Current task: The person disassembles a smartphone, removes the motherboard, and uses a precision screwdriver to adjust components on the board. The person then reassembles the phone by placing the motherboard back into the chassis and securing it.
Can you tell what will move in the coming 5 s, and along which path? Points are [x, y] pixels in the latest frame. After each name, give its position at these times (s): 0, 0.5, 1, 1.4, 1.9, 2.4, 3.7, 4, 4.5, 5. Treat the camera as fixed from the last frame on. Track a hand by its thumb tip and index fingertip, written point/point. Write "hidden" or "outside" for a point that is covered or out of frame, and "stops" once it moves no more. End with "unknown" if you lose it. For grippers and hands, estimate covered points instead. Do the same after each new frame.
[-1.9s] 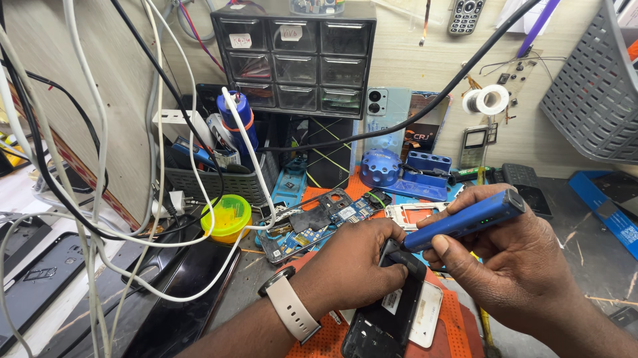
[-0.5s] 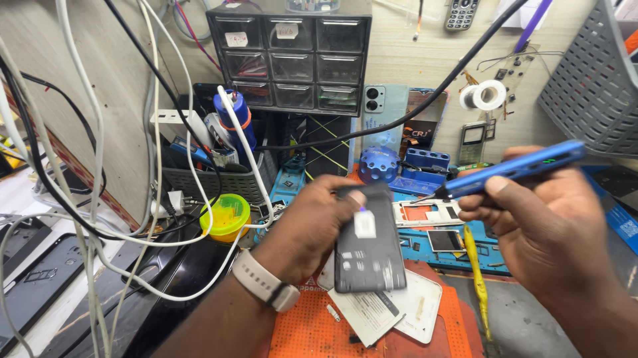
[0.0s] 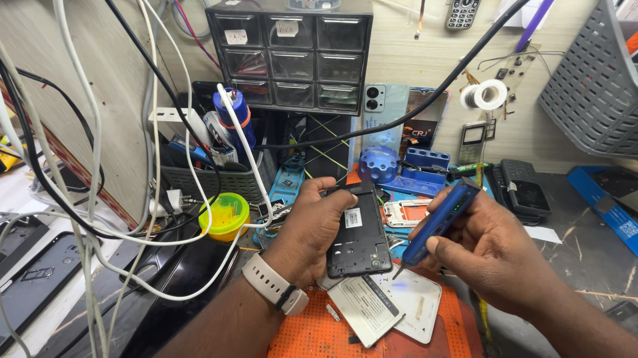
black smartphone chassis: [357, 232] [364, 247] [379, 267] stops
blue electric precision screwdriver: [437, 225] [480, 198] [484, 194] [485, 195] [485, 196] [500, 194] [484, 201] stops
left hand: [351, 199]/[336, 186] [373, 236]/[382, 224] [404, 254]/[405, 248] [403, 255]/[399, 248] [408, 257]/[401, 244] [386, 241]/[386, 208] [386, 237]/[386, 203] [385, 236]/[388, 206] stops
right hand: [431, 244]/[426, 212] [471, 213]/[477, 178] [478, 213]/[482, 180] [475, 214]/[482, 180] [472, 217]/[482, 183] [478, 214]/[500, 178] [465, 223]/[483, 186] [462, 223]/[478, 186] stops

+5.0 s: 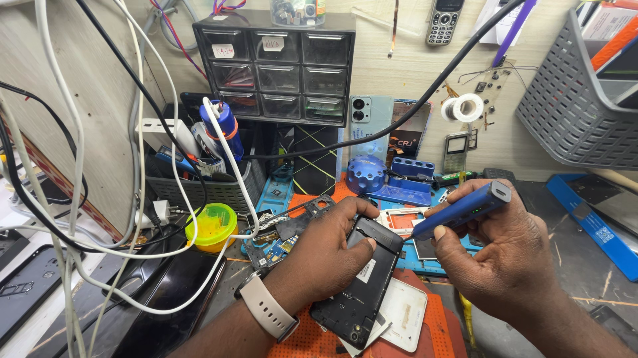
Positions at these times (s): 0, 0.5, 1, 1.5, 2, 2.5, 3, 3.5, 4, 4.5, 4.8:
black smartphone chassis: [363, 277] [362, 278] [354, 269] [335, 226] [356, 246] [369, 254] stops
blue electric precision screwdriver: [462, 211] [461, 210] [464, 208] [419, 239] [462, 208] [458, 205] [456, 206] [470, 202] [459, 207] stops
left hand: [372, 245]/[375, 215] [372, 245]/[377, 215] [369, 223]/[373, 206] [340, 212]/[342, 199] [365, 249]/[373, 233] [387, 253]/[387, 248] [387, 260]/[381, 250] [376, 258]/[376, 234] stops
right hand: [441, 232]/[456, 197] [440, 231]/[455, 196] [445, 225]/[469, 191] [414, 258]/[417, 224] [453, 226]/[461, 194] [450, 221]/[459, 192] [450, 224]/[457, 193] [455, 219]/[477, 188] [442, 225]/[464, 196] [436, 227]/[454, 193] [436, 229]/[455, 196]

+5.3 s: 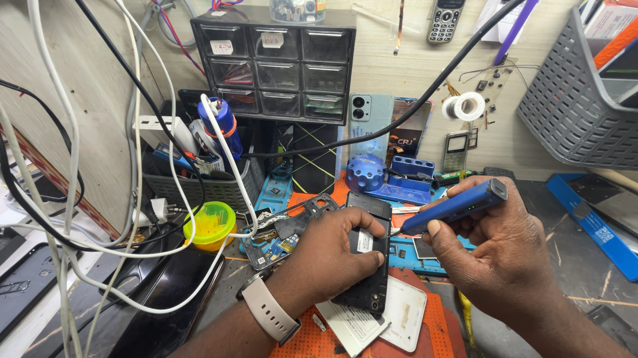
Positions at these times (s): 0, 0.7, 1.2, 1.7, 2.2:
black smartphone chassis: [366, 254] [365, 253] [365, 253] [356, 246] [343, 236]
blue electric precision screwdriver: [454, 208] [453, 208] [453, 208] [464, 209] [420, 262]
left hand: [379, 262]/[378, 237] [377, 260]/[376, 237] [378, 259]/[378, 235] [372, 246]/[373, 227] [350, 234]/[352, 216]
right hand: [435, 228]/[455, 195] [435, 229]/[455, 196] [434, 228]/[454, 195] [445, 228]/[470, 197] [415, 283]/[402, 234]

